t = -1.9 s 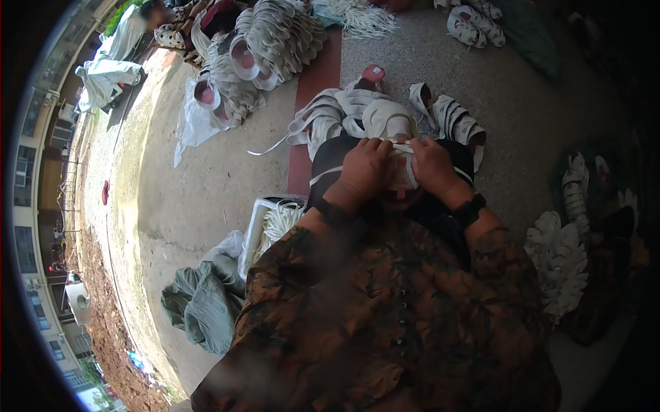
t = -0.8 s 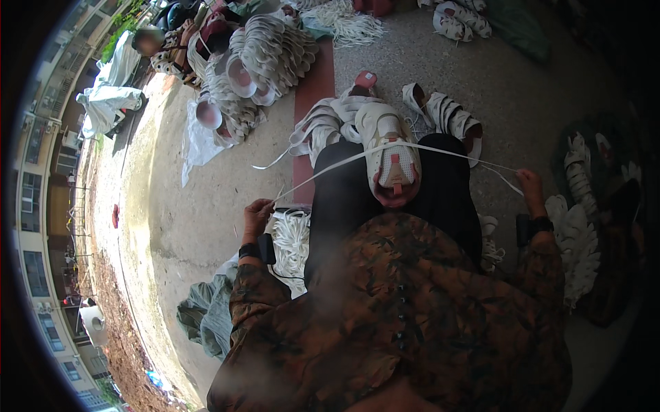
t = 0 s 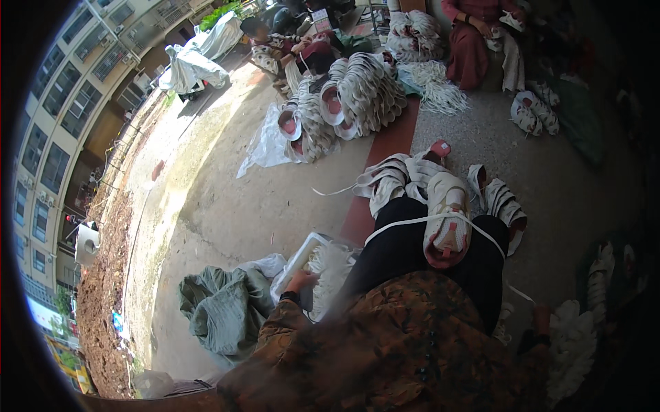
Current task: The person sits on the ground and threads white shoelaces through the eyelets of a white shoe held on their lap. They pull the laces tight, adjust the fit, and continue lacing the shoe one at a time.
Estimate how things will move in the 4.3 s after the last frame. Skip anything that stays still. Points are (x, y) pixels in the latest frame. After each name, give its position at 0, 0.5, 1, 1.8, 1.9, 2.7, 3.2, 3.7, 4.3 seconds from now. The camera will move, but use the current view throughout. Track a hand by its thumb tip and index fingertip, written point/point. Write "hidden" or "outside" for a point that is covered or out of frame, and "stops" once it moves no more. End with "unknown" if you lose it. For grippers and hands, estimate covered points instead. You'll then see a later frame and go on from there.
white shoelace: (449, 215) (455, 213) (455, 212) (453, 210) (452, 211) (455, 212) (449, 207) (447, 209) (462, 212)
left hand: (319, 275)/(316, 280) (426, 226)/(426, 230) (437, 211)/(436, 211) (433, 207)/(433, 208) (432, 206)/(433, 207) (442, 208)/(438, 209) (443, 219)/(439, 215) (439, 219)/(437, 216) (456, 232)/(453, 227)
right hand: (534, 307)/(536, 308) (473, 232)/(473, 236) (470, 213)/(470, 216) (463, 216)/(468, 216) (463, 220)/(468, 216) (467, 224)/(469, 222) (449, 218)/(451, 216) (446, 221)/(448, 223) (493, 207)/(487, 213)

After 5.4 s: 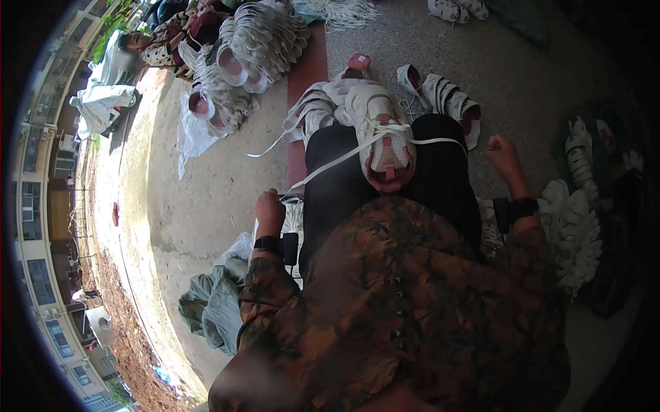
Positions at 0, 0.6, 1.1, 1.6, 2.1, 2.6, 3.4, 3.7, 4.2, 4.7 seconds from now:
left hand: (274, 201)/(275, 198) (357, 123)/(360, 120) (360, 131)/(361, 139) (361, 135)/(360, 136) (330, 147)/(325, 136) (370, 158)/(359, 137) (377, 137)/(370, 127) (375, 144)/(369, 129) (295, 169)/(296, 165) (256, 233)/(258, 234)
right hand: (488, 153)/(490, 149) (401, 118)/(401, 116) (397, 122)/(403, 133) (402, 125)/(407, 131) (444, 122)/(445, 115) (416, 148)/(419, 122) (398, 123)/(398, 120) (412, 134)/(408, 130) (479, 140)/(479, 141) (531, 210)/(532, 212)

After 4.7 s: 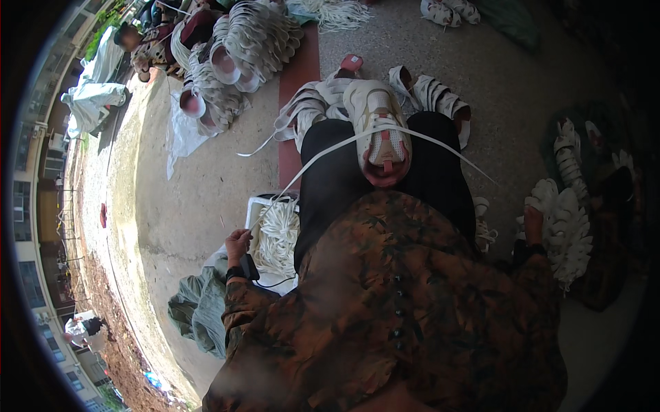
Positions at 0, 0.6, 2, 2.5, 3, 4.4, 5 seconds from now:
left hand: (249, 230)/(250, 231) (276, 244)/(273, 246) (363, 146)/(362, 150) (364, 125)/(361, 130) (368, 132)/(362, 131) (396, 144)/(397, 134) (397, 141)/(392, 139)
right hand: (524, 209)/(524, 211) (459, 167)/(461, 170) (401, 133)/(403, 128) (396, 136)/(399, 132) (381, 140)/(376, 130) (418, 140)/(420, 141) (404, 136)/(407, 136)

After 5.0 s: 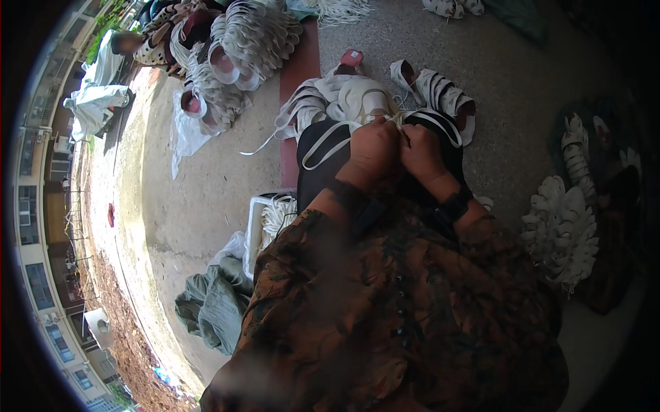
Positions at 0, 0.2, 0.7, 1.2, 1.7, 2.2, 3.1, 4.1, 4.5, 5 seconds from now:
white shoelace: (389, 122) (379, 125) (380, 127) (374, 126) (374, 124) (382, 123) (388, 123) (379, 126) stops
left hand: (394, 142)/(388, 139) (375, 160)/(372, 156) (374, 148)/(372, 136) (372, 153)/(364, 146) (367, 143)/(364, 143) (380, 142)/(382, 138) (385, 141)/(385, 133) (359, 122)/(362, 128) (361, 142)/(362, 145) (375, 160)/(375, 161)
right hand: (401, 136)/(404, 136) (405, 133)/(405, 131) (391, 136)/(388, 135) (388, 127)/(389, 131) (389, 127)/(388, 132) (391, 132)/(389, 136) (405, 120)/(408, 124) (394, 134)/(394, 134) (393, 137)/(395, 138) (390, 139)/(394, 140)

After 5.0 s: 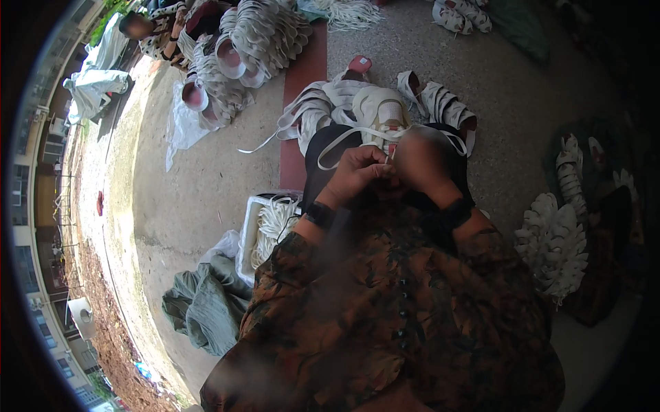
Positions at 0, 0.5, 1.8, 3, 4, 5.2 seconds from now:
left hand: (387, 169)/(387, 169) (385, 168)/(385, 168) (392, 170)/(394, 155) (378, 138)/(376, 137) (226, 184)/(228, 188) (380, 136)/(379, 142)
right hand: (401, 149)/(405, 150) (400, 149)/(404, 148) (405, 151)/(407, 146) (400, 137)/(404, 137) (530, 176)/(529, 178) (416, 128)/(413, 138)

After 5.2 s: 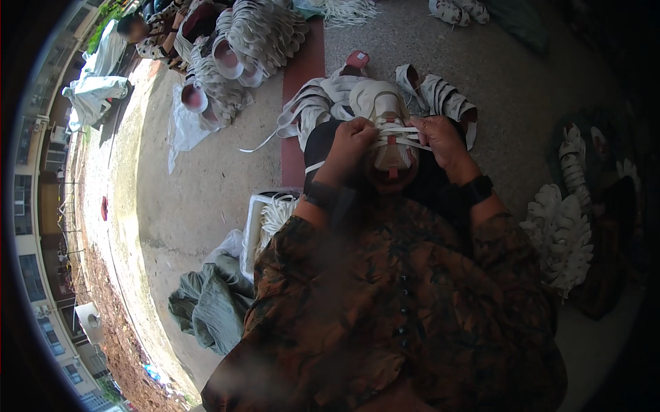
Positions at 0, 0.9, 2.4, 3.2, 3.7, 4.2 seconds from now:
left hand: (377, 131)/(377, 136) (343, 154)/(335, 140) (377, 145)/(372, 133) stops
right hand: (414, 121)/(411, 131) (437, 146)/(442, 128) (428, 119)/(427, 119) (396, 138)/(400, 130) (396, 137)/(401, 128) (409, 130)/(409, 127)

